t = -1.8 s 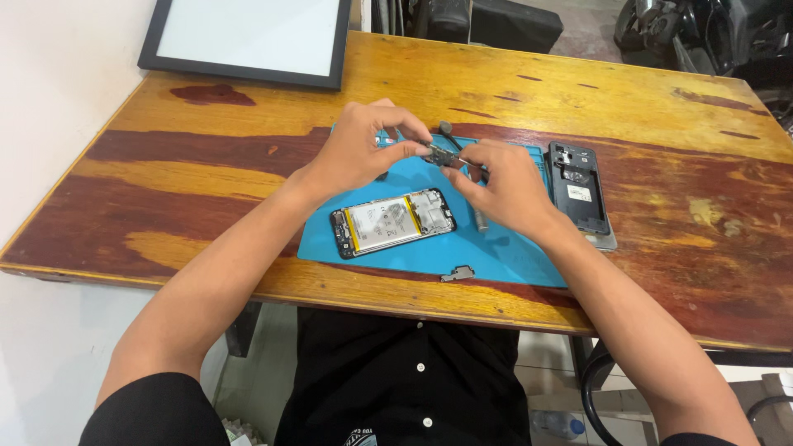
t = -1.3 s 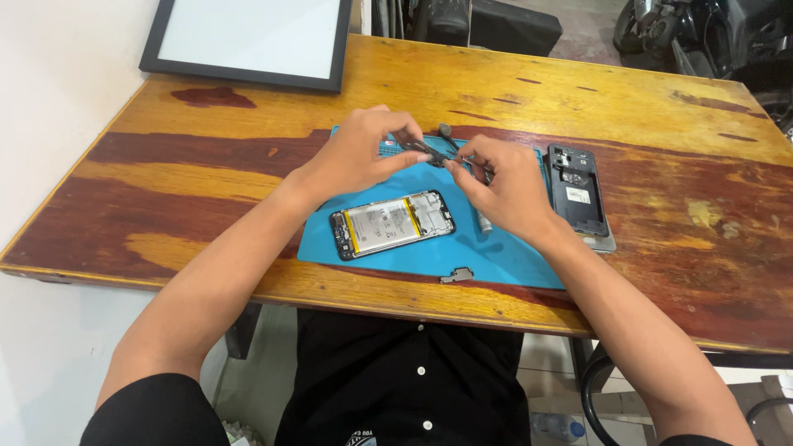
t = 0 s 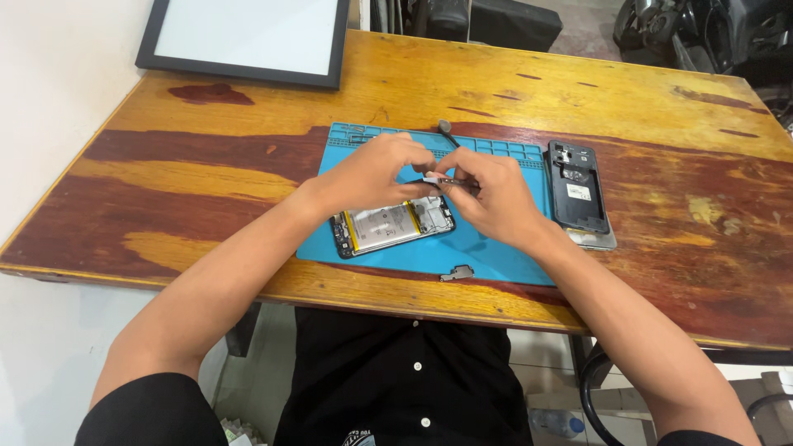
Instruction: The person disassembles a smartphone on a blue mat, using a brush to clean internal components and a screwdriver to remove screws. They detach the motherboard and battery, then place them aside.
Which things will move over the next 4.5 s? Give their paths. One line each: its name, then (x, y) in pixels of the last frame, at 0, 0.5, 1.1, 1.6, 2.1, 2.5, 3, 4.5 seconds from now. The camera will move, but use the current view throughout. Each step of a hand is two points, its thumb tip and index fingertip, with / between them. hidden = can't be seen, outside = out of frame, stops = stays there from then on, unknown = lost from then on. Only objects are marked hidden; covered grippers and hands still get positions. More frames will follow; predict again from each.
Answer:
phone motherboard: (428, 178) (424, 174) (425, 175) (427, 173) (431, 161) (431, 158) (429, 160) (423, 165)
left hand: (435, 198)/(429, 178) (435, 200)/(426, 176) (435, 194)/(428, 179) (427, 188)/(434, 174) (430, 171)/(436, 157) (429, 166)/(426, 151) (429, 167)/(419, 150) (430, 175)/(419, 153)
right hand: (447, 183)/(443, 173) (445, 168)/(454, 166) (436, 183)/(446, 174) (430, 192)/(443, 161) (446, 188)/(451, 175) (448, 186)/(453, 174) (446, 190)/(454, 180) (439, 199)/(454, 191)

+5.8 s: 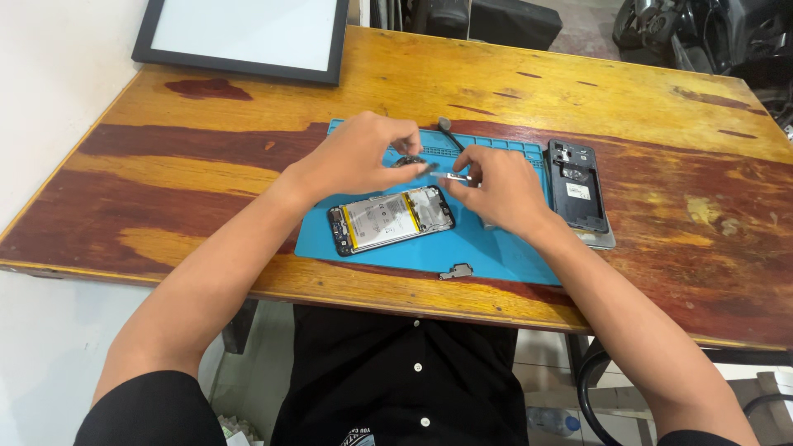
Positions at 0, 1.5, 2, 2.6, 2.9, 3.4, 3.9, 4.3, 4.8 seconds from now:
phone motherboard: (416, 162) (503, 148) stops
black cleaning brush: (457, 145) (457, 145) (457, 145) (457, 145) (457, 145) (453, 161) (440, 168) (452, 167) (449, 166)
flat metal pry tool: (468, 180) (522, 155) (513, 165) (508, 168) (500, 168) (531, 222) stops
silver screwdriver: (487, 224) (487, 224) (487, 224) (487, 224) (487, 224) (487, 224) (482, 204) (495, 217) (495, 217)
left hand: (422, 169)/(413, 155) (424, 209)/(431, 180) (424, 211)/(430, 179) (424, 225)/(434, 185) (431, 224)/(432, 188) (428, 228)/(432, 189) (427, 238)/(434, 191) (422, 253)/(393, 190) (419, 254)/(391, 192)
right hand: (444, 187)/(461, 174) (518, 162)/(520, 155) (511, 173)/(511, 162) (509, 176)/(506, 164) (503, 174)/(505, 161) (468, 179)/(487, 170) (458, 195)/(467, 173) stops

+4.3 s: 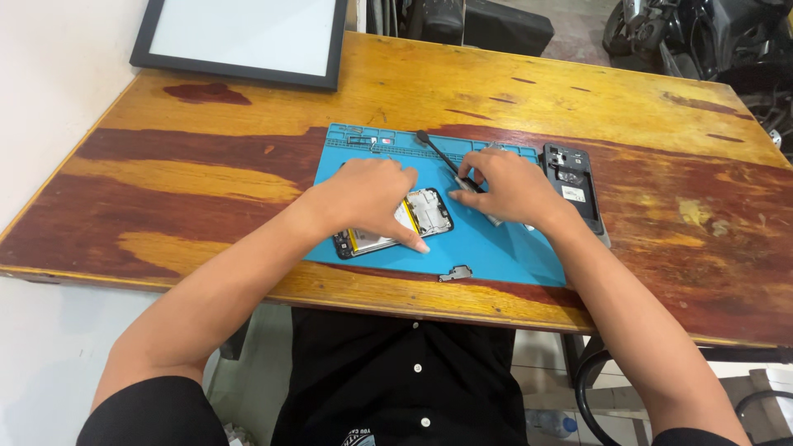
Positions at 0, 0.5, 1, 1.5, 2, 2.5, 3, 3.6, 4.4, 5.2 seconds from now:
opened phone with battery: (392, 223) (391, 221) (391, 219) (399, 174) (393, 161) (383, 160) (379, 163) (380, 164) (383, 172) (386, 172)
black cleaning brush: (455, 171) (456, 169) (456, 169) (462, 179) (457, 174) (459, 180) (459, 179) (461, 164) (433, 159) (421, 185)
silver screwdriver: (489, 216) (489, 216) (489, 216) (489, 216) (489, 216) (489, 216) (509, 226) (480, 219) stops
left hand: (419, 256)/(391, 194) (417, 257)/(388, 195) (418, 258)/(399, 203) (428, 175)/(438, 167) (421, 148)/(428, 146) (393, 95)/(418, 100) (401, 105)/(405, 118) (390, 97)/(415, 115) (379, 88)/(428, 123) (376, 87)/(434, 122)
right hand: (454, 199)/(465, 178) (453, 199)/(466, 179) (455, 199)/(463, 178) (452, 199)/(464, 177) (453, 193)/(461, 178) (464, 206)/(463, 175) (467, 201)/(465, 177) (463, 171)/(468, 166) (437, 167)/(445, 172) (425, 187)/(438, 192)

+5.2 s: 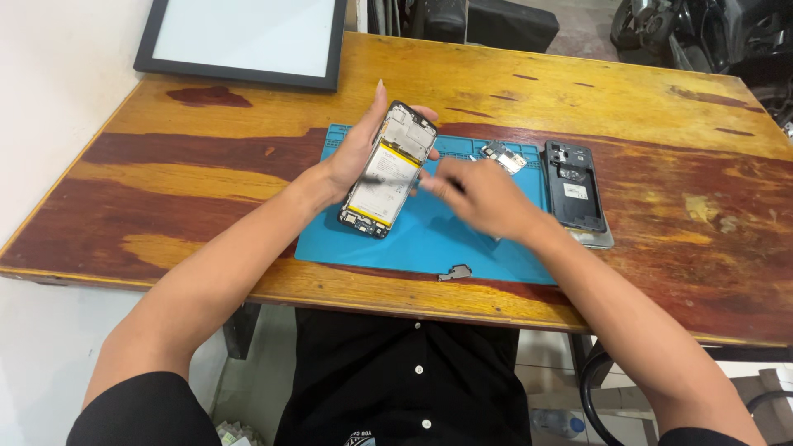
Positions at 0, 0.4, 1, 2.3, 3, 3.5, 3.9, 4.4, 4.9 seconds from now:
black cleaning brush: (424, 182) (436, 164) (440, 149) (473, 133) (474, 130) (456, 148) (458, 146) (452, 151) (442, 158)
left hand: (376, 84)/(436, 118) (375, 85)/(437, 117) (381, 92)/(443, 118) (389, 93)/(445, 115) (399, 103)/(443, 119) stops
right hand: (427, 183)/(441, 188) (444, 163)/(458, 177) (447, 151)/(462, 171) (471, 129)/(482, 142) (476, 129)/(488, 147) (458, 144)/(483, 175) (461, 141)/(479, 175) (454, 147)/(489, 185) (443, 159)/(475, 190)

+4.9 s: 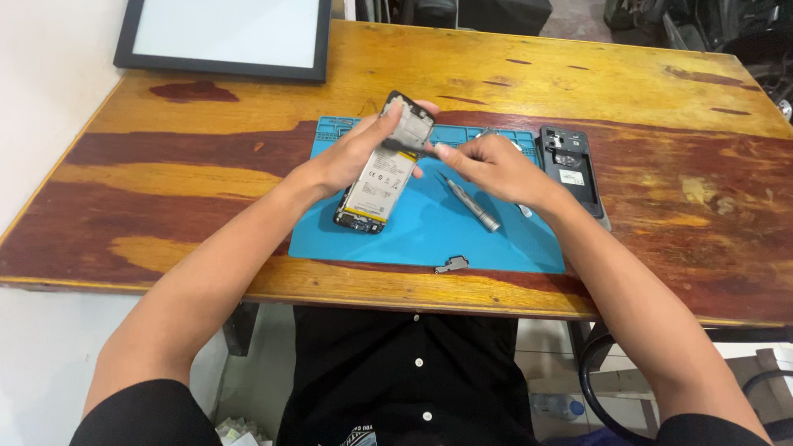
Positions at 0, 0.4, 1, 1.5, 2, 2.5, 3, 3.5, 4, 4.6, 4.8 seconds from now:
black cleaning brush: (440, 152) (453, 137) (452, 145) (452, 151) (465, 148) (471, 138) (469, 139) (470, 142) (474, 132) (481, 118) (486, 116)
right hand: (441, 153)/(473, 184) (456, 134)/(472, 170) (453, 140)/(484, 172) (452, 145)/(476, 176) (463, 142)/(493, 173) (475, 135)/(497, 156) (479, 141)/(513, 159) (476, 140)/(504, 139) (478, 135)/(515, 130) (484, 127)/(526, 118) (489, 126)/(530, 112)

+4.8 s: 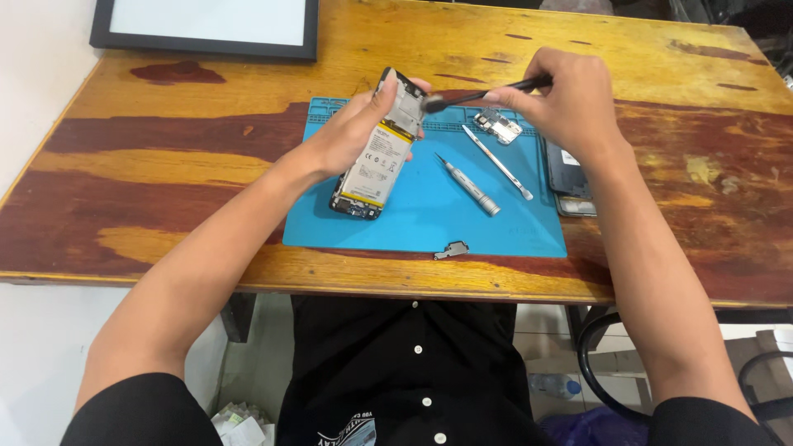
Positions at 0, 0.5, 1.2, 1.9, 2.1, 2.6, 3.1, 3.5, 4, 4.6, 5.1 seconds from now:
black cleaning brush: (487, 93) (482, 85) (446, 116) (472, 88) (459, 98) (478, 78) (482, 91) (485, 93) (472, 123) stops
left hand: (388, 79)/(432, 93) (387, 77)/(428, 91) (355, 66)/(442, 91) (358, 67)/(435, 90) (361, 69)/(437, 92) (361, 84)/(440, 100) (363, 80)/(438, 103) (354, 70)/(437, 94) (364, 83)/(447, 94) (365, 90)/(444, 97) (384, 158)/(442, 94)
right hand: (490, 103)/(533, 88) (486, 85)/(532, 86) (454, 115)/(490, 117) (476, 95)/(525, 104) (465, 102)/(514, 112) (487, 85)/(531, 104) (486, 96)/(532, 109) (492, 94)/(537, 105) (478, 121)/(522, 129) (482, 121)/(520, 145) (480, 122)/(510, 151)

